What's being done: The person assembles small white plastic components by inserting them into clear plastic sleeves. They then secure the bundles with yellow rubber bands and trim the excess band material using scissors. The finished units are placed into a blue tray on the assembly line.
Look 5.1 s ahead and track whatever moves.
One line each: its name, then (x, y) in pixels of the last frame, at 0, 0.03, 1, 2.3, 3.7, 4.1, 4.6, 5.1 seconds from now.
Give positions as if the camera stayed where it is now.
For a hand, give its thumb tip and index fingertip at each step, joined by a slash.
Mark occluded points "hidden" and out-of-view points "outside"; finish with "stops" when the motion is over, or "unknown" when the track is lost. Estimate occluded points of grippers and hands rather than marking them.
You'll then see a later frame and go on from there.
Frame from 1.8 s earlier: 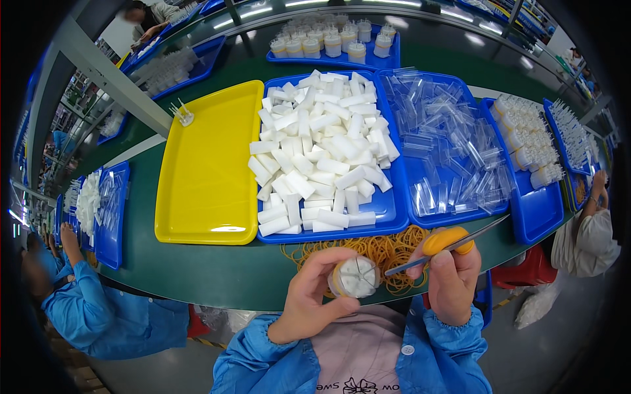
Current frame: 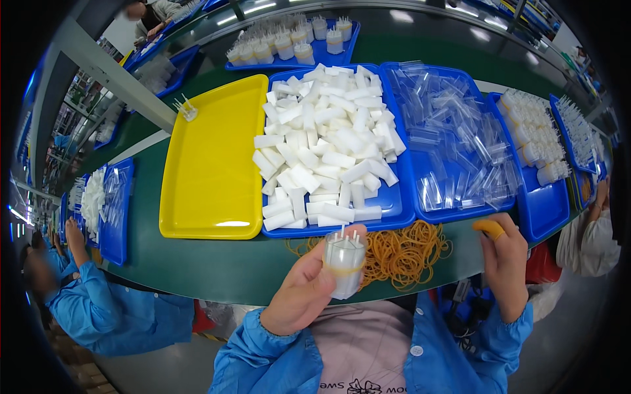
rubber-banded white bundle: (344, 266) (347, 266) (378, 266) (383, 259) (385, 272) (382, 271) (377, 269) (385, 273)
metal tweezers: hidden hidden (500, 229) (472, 210) (479, 232) stops
left hand: (333, 276)/(354, 231) (333, 276)/(356, 231) (376, 279)/(376, 233) (371, 261)/(387, 229) (373, 273)/(391, 241) (373, 279)/(384, 237) (381, 290)/(374, 231) (373, 280)/(380, 235)
right hand: (486, 237)/(484, 227) (490, 239)/(489, 229) (493, 232)/(488, 221) (449, 222)/(448, 211) (387, 301)/(396, 252) (382, 301)/(387, 255) (377, 296)/(384, 256) (389, 297)/(392, 250)

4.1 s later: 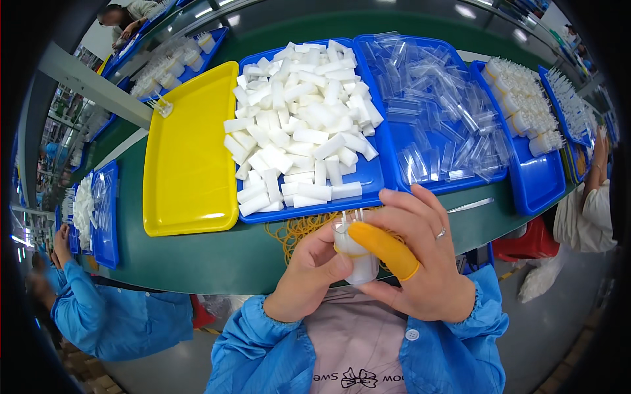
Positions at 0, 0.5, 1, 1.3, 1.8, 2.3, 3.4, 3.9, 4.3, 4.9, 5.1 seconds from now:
rubber-banded white bundle: (356, 251) (350, 249) (359, 252) (359, 258) (354, 258) (358, 250) (502, 205) (533, 148) (530, 143) (537, 145) (537, 145)
left hand: (349, 261)/(363, 215) (360, 272)/(351, 209) (349, 261)/(359, 213) (347, 264)/(361, 218) (343, 265)/(354, 214) (339, 241)/(365, 217) (152, 345)/(129, 306) (154, 185)/(159, 136) (146, 173)/(150, 128) (83, 330)/(48, 299) (178, 147)/(156, 109)
right hand: (365, 284)/(363, 234) (359, 278)/(359, 234) (372, 279)/(368, 228) (369, 281)/(368, 227) (364, 286)/(363, 235) (367, 286)/(370, 222) (500, 222)/(514, 191) (534, 150)/(547, 141) (534, 149)/(546, 139) (519, 161)/(535, 141) (485, 143)/(482, 130)

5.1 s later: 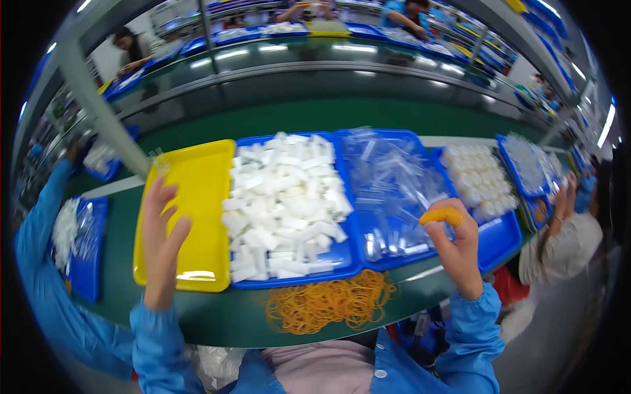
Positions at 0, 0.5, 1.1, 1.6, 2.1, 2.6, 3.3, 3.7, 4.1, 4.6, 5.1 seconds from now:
white pronged plastic base: (161, 165) (156, 162) (157, 190) (162, 227) (258, 342) (318, 346) (315, 341) (306, 329) (296, 325) (314, 330) (314, 340)
white foam wedge: hidden hidden hidden (370, 222) (380, 295) (350, 314) (329, 338) (312, 321) (303, 318) (324, 326) (327, 339)
white foam wedge: hidden hidden hidden hidden hidden hidden (340, 252) (342, 253) (344, 255) (330, 291) (318, 332)
left hand: (185, 220)/(164, 177) (166, 175)/(161, 162) (151, 195)/(153, 184) (164, 232)/(159, 226) (259, 353)/(260, 338) (311, 357)/(319, 344) (310, 352)/(309, 338) (299, 343)/(294, 329) (286, 336)/(281, 324) (304, 342)/(305, 336) (304, 345)/(300, 328)
right hand: (432, 225)/(429, 216) (348, 212)/(345, 193) (354, 202)/(354, 195) (382, 222)/(378, 209) (388, 291)/(380, 280) (361, 303)/(355, 297) (342, 329)/(335, 321) (338, 282)/(332, 266) (349, 255)/(343, 240) (343, 284)/(328, 273) (330, 326)/(321, 316)

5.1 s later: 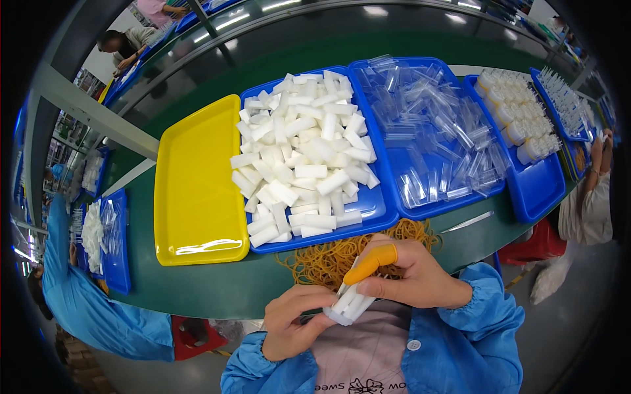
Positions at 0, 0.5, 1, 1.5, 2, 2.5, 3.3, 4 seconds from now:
white pronged plastic base: (342, 308) (308, 276) (322, 283) (335, 285) (315, 272) (336, 279) (326, 267) (347, 286)
white foam wedge: (359, 305) (322, 269) (334, 275) hidden hidden hidden hidden hidden
white foam wedge: (347, 298) (312, 264) hidden hidden hidden hidden hidden hidden
white foam wedge: hidden (327, 190) (332, 242) (334, 273) hidden hidden hidden hidden
white foam wedge: hidden (349, 218) (348, 213) (347, 207) (345, 203) (356, 209) (330, 251) hidden
white foam wedge: hidden hidden hidden hidden hidden (342, 191) (344, 187) (368, 215)
left hand: (334, 312)/(328, 293) (297, 285)/(294, 273) (309, 293)/(310, 280) (323, 297)/(319, 282) (307, 283)/(307, 272) (326, 293)/(332, 280) (319, 278)/(315, 270) (338, 307)/(345, 295)
right hand: (361, 291)/(351, 278) (353, 189)/(341, 182) (353, 234)/(344, 222) (353, 257)/(343, 236) (348, 207)/(349, 194) (359, 186)/(347, 172) (352, 202)/(359, 184) (378, 203)/(366, 199)

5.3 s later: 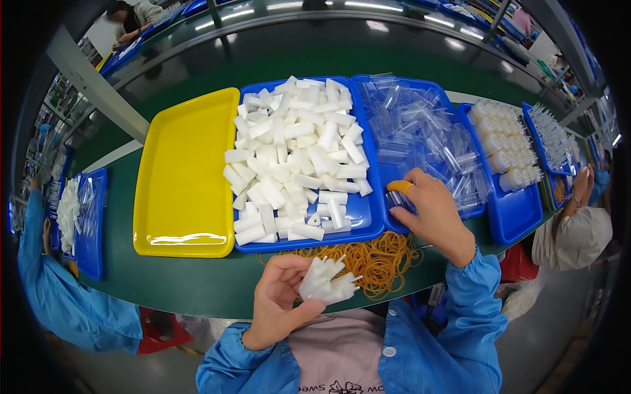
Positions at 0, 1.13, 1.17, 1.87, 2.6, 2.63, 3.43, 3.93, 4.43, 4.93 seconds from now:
white pronged plastic base: (322, 286) (324, 284) (324, 284) (323, 289) (323, 268) (322, 267) (339, 276) (318, 255) (326, 260) (329, 264)
clear plastic sleeve: (399, 200) (362, 273) (363, 271) (360, 283) (368, 268) (367, 268) (355, 285) (329, 263) (339, 269) (342, 273)
left hand: (325, 307)/(306, 262) (324, 300)/(319, 271) (324, 300)/(319, 271) (326, 305)/(324, 282) (312, 290)/(303, 251) (313, 291)/(303, 251) (329, 296)/(322, 258) (305, 276)/(300, 234) (316, 283)/(313, 243) (321, 287)/(314, 246)
right hand: (398, 211)/(396, 193) (382, 280)/(375, 234) (378, 278)/(372, 234) (358, 295)/(356, 250) (383, 272)/(389, 251) (383, 272)/(389, 252) (370, 288)/(374, 268) (401, 196)/(398, 171) (401, 224)/(406, 192) (381, 247)/(392, 212)

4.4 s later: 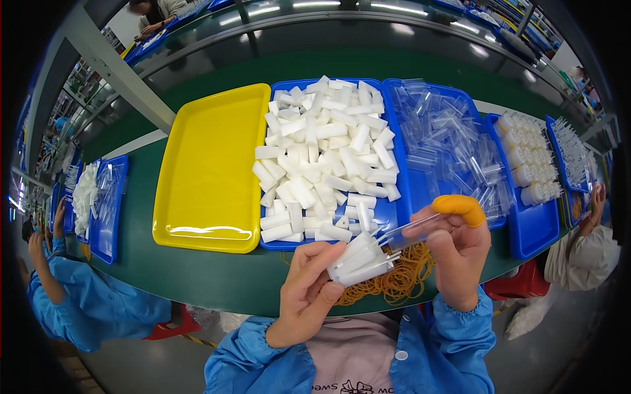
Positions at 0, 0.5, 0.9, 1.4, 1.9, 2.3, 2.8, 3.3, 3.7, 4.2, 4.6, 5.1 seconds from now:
white pronged plastic base: (354, 263) (356, 267) (366, 277) (373, 284) (356, 260) (358, 274) (354, 272) (350, 267) (362, 274) (363, 280) (364, 282) (372, 284)
clear plastic sleeve: (366, 273) (369, 277) (378, 286) hidden hidden hidden hidden hidden hidden hidden hidden hidden
clear plastic sleeve: (409, 232) (405, 243) (404, 246) (410, 258) (402, 256) (389, 278) (368, 282) (364, 276) (375, 283) hidden hidden hidden
clear plastic sleeve: hidden hidden hidden hidden hidden hidden hidden hidden (433, 240) (430, 256) (436, 261) (421, 264)
left hand: (342, 286)/(342, 246) (346, 290)/(343, 248) (351, 299)/(358, 260) (356, 306)/(373, 270) (349, 288)/(340, 250) (346, 297)/(340, 260) (339, 296)/(334, 263) (336, 290)/(331, 255) (351, 302)/(341, 270) (351, 306)/(341, 271) (348, 307)/(344, 268) (362, 314)/(365, 276)
right hand: (432, 233)/(439, 201) (411, 254)/(423, 220) (414, 251)/(425, 217) (421, 269)/(436, 231) (419, 263)/(423, 234) (406, 274)/(415, 258) (415, 259)/(415, 235) (440, 203)/(439, 183) (438, 247)/(442, 223) (432, 267)/(434, 234) (451, 269)/(460, 230) (435, 272)/(445, 239)

